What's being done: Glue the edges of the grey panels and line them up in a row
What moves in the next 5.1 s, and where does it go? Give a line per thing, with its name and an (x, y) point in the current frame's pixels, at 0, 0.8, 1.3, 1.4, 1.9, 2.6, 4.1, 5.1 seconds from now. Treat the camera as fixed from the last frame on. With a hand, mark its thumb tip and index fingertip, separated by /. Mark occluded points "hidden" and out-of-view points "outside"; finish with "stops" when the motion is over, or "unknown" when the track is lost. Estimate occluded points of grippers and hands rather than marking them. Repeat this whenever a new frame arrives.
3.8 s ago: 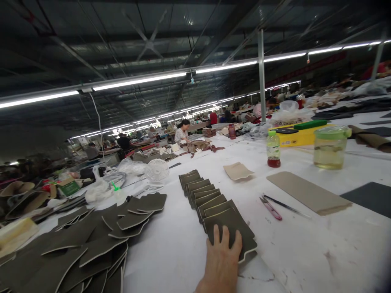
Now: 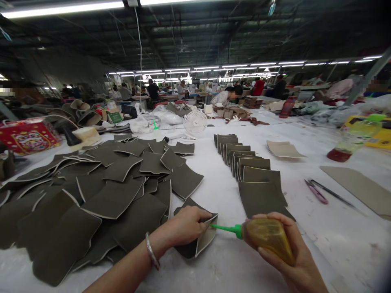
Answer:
glue squeeze bottle with green nozzle: (266, 237) (267, 235) (269, 229) (269, 231) (268, 237) (266, 250) (269, 235) (270, 245)
left hand: (203, 226)/(216, 230) (208, 232)/(220, 227) (207, 230)/(220, 223) (207, 231)/(220, 223) (207, 234)/(219, 222) (208, 232)/(218, 219) (208, 232)/(219, 219) (210, 234)/(217, 220)
right hand: (261, 241)/(270, 218) (259, 234)/(266, 214) (262, 232)/(272, 214) (262, 232)/(272, 214) (263, 232)/(270, 216) (260, 253)/(264, 227) (264, 238)/(270, 217) (266, 246)/(269, 224)

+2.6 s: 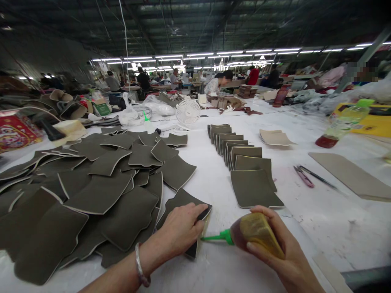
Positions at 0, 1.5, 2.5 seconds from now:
glue squeeze bottle with green nozzle: (255, 234) (258, 219) (259, 229)
right hand: (249, 237)/(254, 212) (253, 223)/(259, 202) (255, 230)/(259, 208)

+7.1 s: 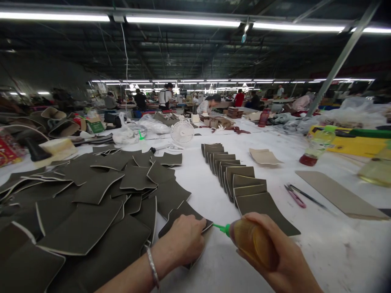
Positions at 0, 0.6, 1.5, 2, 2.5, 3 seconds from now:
glue squeeze bottle with green nozzle: (253, 240) (256, 233) (253, 251) (250, 265) (258, 245) (256, 245)
left hand: (197, 234)/(204, 231) (200, 236)/(207, 227) (201, 236)/(206, 220) stops
right hand: (243, 245)/(247, 219) (246, 238)/(253, 217) (246, 260)/(249, 232) (246, 272)/(249, 239) (249, 251)/(256, 228) (248, 248)/(256, 225)

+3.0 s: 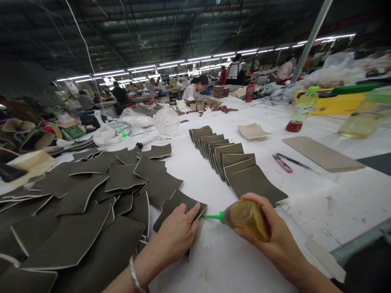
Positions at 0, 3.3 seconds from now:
grey panel: (164, 187) (178, 208)
left hand: (195, 218)/(200, 204) (195, 219)/(188, 210)

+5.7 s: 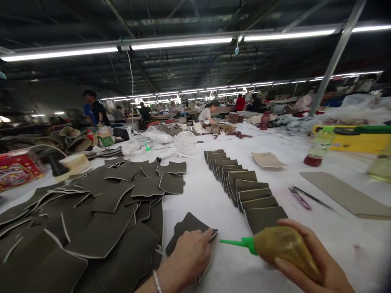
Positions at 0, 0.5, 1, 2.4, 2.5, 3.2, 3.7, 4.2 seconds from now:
glue squeeze bottle with green nozzle: (282, 250) (256, 244) (257, 243) (258, 266) (256, 276) (259, 274) (260, 264) (261, 247)
left hand: (207, 243)/(215, 237) (207, 243)/(214, 234) (208, 246)/(214, 233) (209, 247)/(212, 231) (209, 247)/(212, 230) (211, 249)/(212, 231) (210, 249)/(213, 246) (210, 247)/(214, 239)
right hand: (279, 252)/(282, 225) (249, 249)/(252, 225) (248, 243)/(254, 223) (251, 272)/(253, 243) (251, 276)/(252, 245) (254, 283)/(254, 249) (253, 273)/(256, 243) (253, 251)/(260, 229)

